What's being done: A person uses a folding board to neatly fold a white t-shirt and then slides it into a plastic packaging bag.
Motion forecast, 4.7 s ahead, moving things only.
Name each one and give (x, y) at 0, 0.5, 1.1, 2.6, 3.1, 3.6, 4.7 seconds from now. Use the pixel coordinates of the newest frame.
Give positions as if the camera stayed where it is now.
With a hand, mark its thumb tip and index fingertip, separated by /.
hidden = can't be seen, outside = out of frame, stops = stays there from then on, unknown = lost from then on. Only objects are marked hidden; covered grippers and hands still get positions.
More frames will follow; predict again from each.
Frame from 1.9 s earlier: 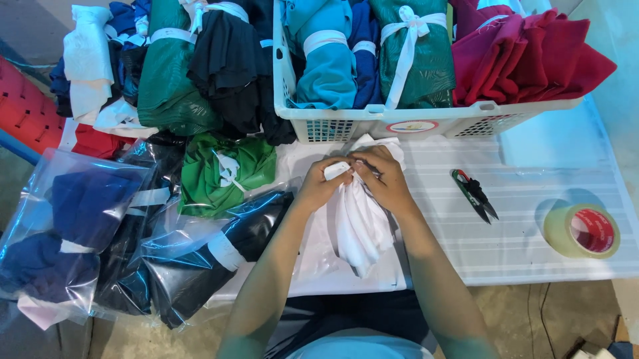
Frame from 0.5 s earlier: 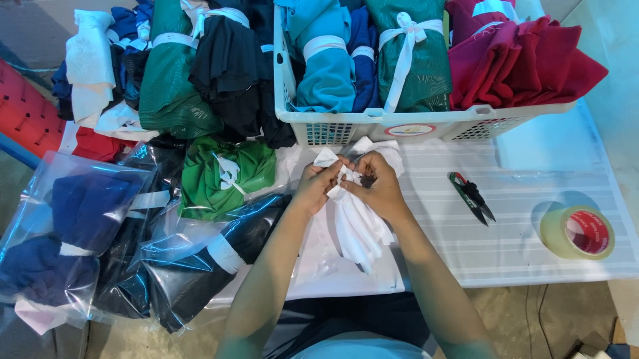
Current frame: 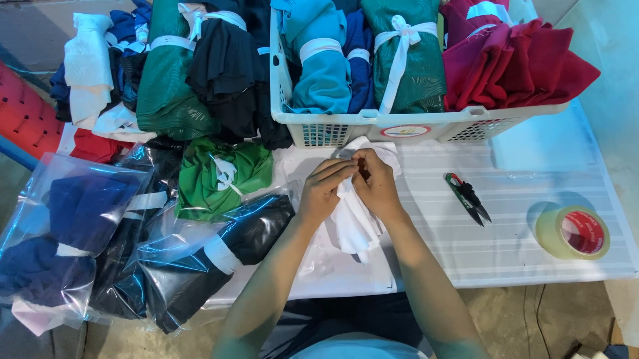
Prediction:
left hand: (342, 167)/(357, 165) (349, 169)/(358, 165) (349, 166)/(350, 162) (311, 148)/(318, 168) (308, 147)/(312, 168) (304, 145)/(309, 167) (341, 162)/(333, 184)
right hand: (356, 170)/(354, 159) (363, 168)/(356, 157) (360, 162)/(354, 153) (372, 156)/(376, 144) (380, 153)/(384, 141) (384, 152)/(387, 142) (351, 167)/(357, 177)

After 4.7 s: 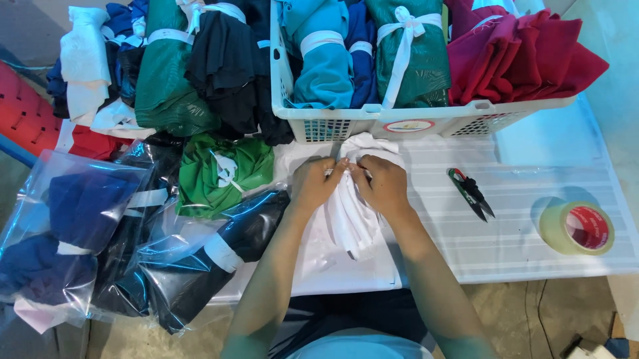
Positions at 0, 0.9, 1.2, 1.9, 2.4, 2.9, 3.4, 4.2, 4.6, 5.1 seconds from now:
white cloth bundle: (350, 201) (363, 203) (362, 207) (372, 194) (380, 195) (370, 189) (366, 194) (346, 200) (344, 199) (352, 206)
white fabric tie strip: (348, 168) (354, 175) (353, 175) (361, 176) (375, 178) (367, 174) (353, 169) (344, 165) (347, 160) (334, 164)
left hand: (342, 158)/(334, 181) (349, 179)/(325, 187) (347, 179)/(323, 186) (353, 162)/(346, 136) (342, 158)/(352, 141) (350, 165)/(356, 152) (347, 164)/(354, 163) (334, 153)/(338, 157) (334, 152)/(340, 157) (352, 177)/(352, 165)
right hand: (352, 163)/(359, 173) (359, 171)/(382, 182) (358, 174)/(381, 186) (373, 153)/(379, 158) (380, 160)/(385, 158) (388, 158)/(383, 157) (373, 154)/(370, 174) (360, 150)/(363, 161) (355, 165)/(353, 156) (353, 161)/(343, 162)

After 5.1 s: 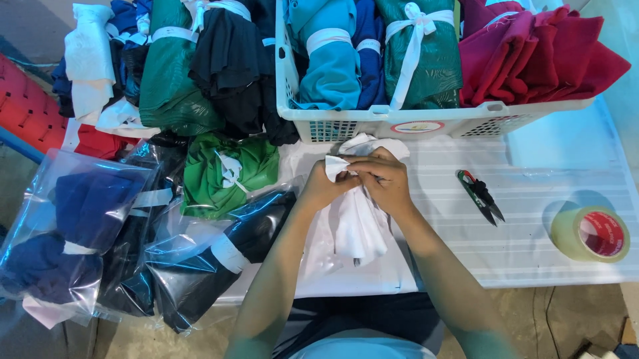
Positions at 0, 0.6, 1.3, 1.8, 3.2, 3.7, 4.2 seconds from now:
white cloth bundle: (357, 209) (355, 205) (354, 210) (363, 198) (351, 198) stops
left hand: (357, 180)/(358, 168) (352, 157)/(354, 159) (354, 156)/(342, 176) (344, 144)/(349, 168) (345, 144)/(343, 158) (345, 149)/(345, 161) (352, 157)/(347, 162)
right hand: (359, 164)/(348, 166) (362, 157)/(355, 150) (363, 151)/(358, 150) (372, 156)/(366, 153) (364, 153)/(358, 155) (353, 164)/(351, 167) (358, 173)/(358, 167)

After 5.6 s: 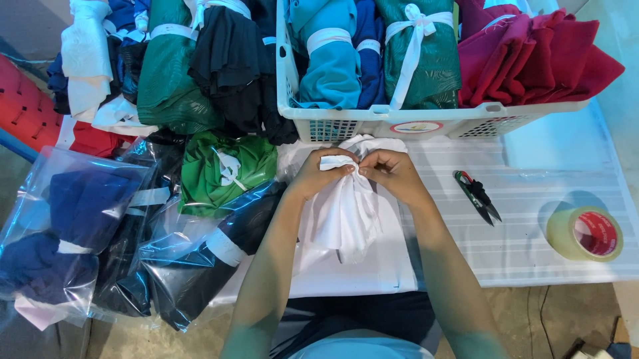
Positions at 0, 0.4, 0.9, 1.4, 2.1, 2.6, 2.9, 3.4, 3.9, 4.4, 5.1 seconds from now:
white fabric tie strip: (347, 165) (349, 161) (350, 163) (350, 169) (347, 169) (351, 170) (359, 171) (360, 165) (364, 173) (367, 159) (365, 163)
left hand: (357, 166)/(355, 155) (356, 162)/(355, 149) (352, 157)/(351, 143) (349, 163)/(353, 155) (345, 164)/(352, 160) (341, 157)/(345, 159) (343, 155)/(345, 156) (347, 161)/(347, 164) (345, 163)/(342, 166) (357, 164)/(364, 163) (360, 168)/(362, 165)
right hand: (359, 170)/(358, 165) (358, 163)/(356, 160) (362, 162)/(361, 156) (360, 161)/(351, 157) (358, 159)/(350, 158) (363, 172)/(351, 172) (370, 173)/(364, 174) (364, 163)/(370, 177) (370, 169)/(376, 176) (386, 143)/(384, 157) (368, 159)/(375, 177)

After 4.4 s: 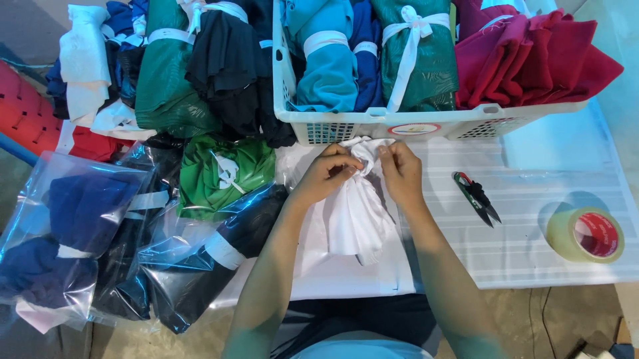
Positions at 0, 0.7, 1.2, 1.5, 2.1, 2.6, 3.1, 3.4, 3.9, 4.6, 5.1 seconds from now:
white fabric tie strip: (364, 163) (362, 167) (366, 165) (369, 164) (364, 171) (369, 175) stops
clear plastic bag: hidden hidden hidden hidden hidden hidden hidden (502, 158) (510, 162) (390, 208) (364, 217)
black thread snips: (476, 196) (476, 196) (476, 196) (476, 196) (476, 196) (476, 196) (476, 196) (476, 196) (476, 196) (476, 196) (497, 199)
left hand: (355, 168)/(362, 167) (359, 171)/(361, 168) (356, 170)/(357, 172) (353, 167)/(356, 170) (370, 183)/(366, 166) (426, 186)/(432, 181) (478, 164)/(486, 160) (494, 154)/(491, 155) (521, 187)/(514, 150) (344, 162)/(342, 168) (365, 172)/(359, 164)
right hand: (385, 146)/(383, 160) (366, 162)/(374, 180) (381, 150)/(381, 164) (390, 149)/(387, 165) (371, 155)/(372, 159) (466, 153)/(459, 155) (493, 149)/(500, 145) (502, 154)/(507, 155) (520, 140)/(519, 142) (442, 149)/(449, 149) (366, 193)/(373, 178)

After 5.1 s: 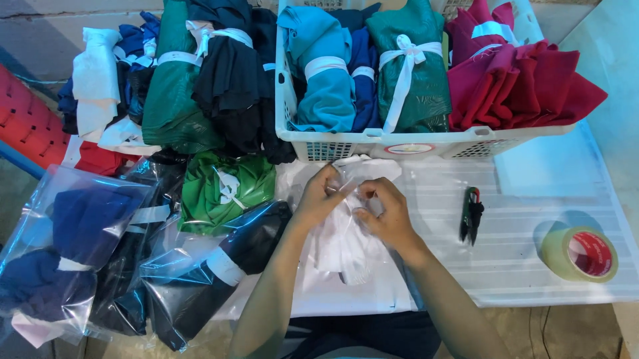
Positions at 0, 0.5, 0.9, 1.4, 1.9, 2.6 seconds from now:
clear plastic bag: (349, 229) (346, 225) (357, 216) (341, 219) (358, 217) (360, 208)
left hand: (351, 186)/(345, 178) (336, 184)/(345, 183) (299, 160)/(333, 172) (300, 165)/(324, 159) (312, 170)/(317, 157) (285, 164)/(284, 148)
right hand: (350, 207)/(359, 192) (361, 189)/(358, 178) (354, 179)/(344, 169) (398, 179)/(390, 176) (410, 182)/(416, 183) (434, 174)/(428, 176)

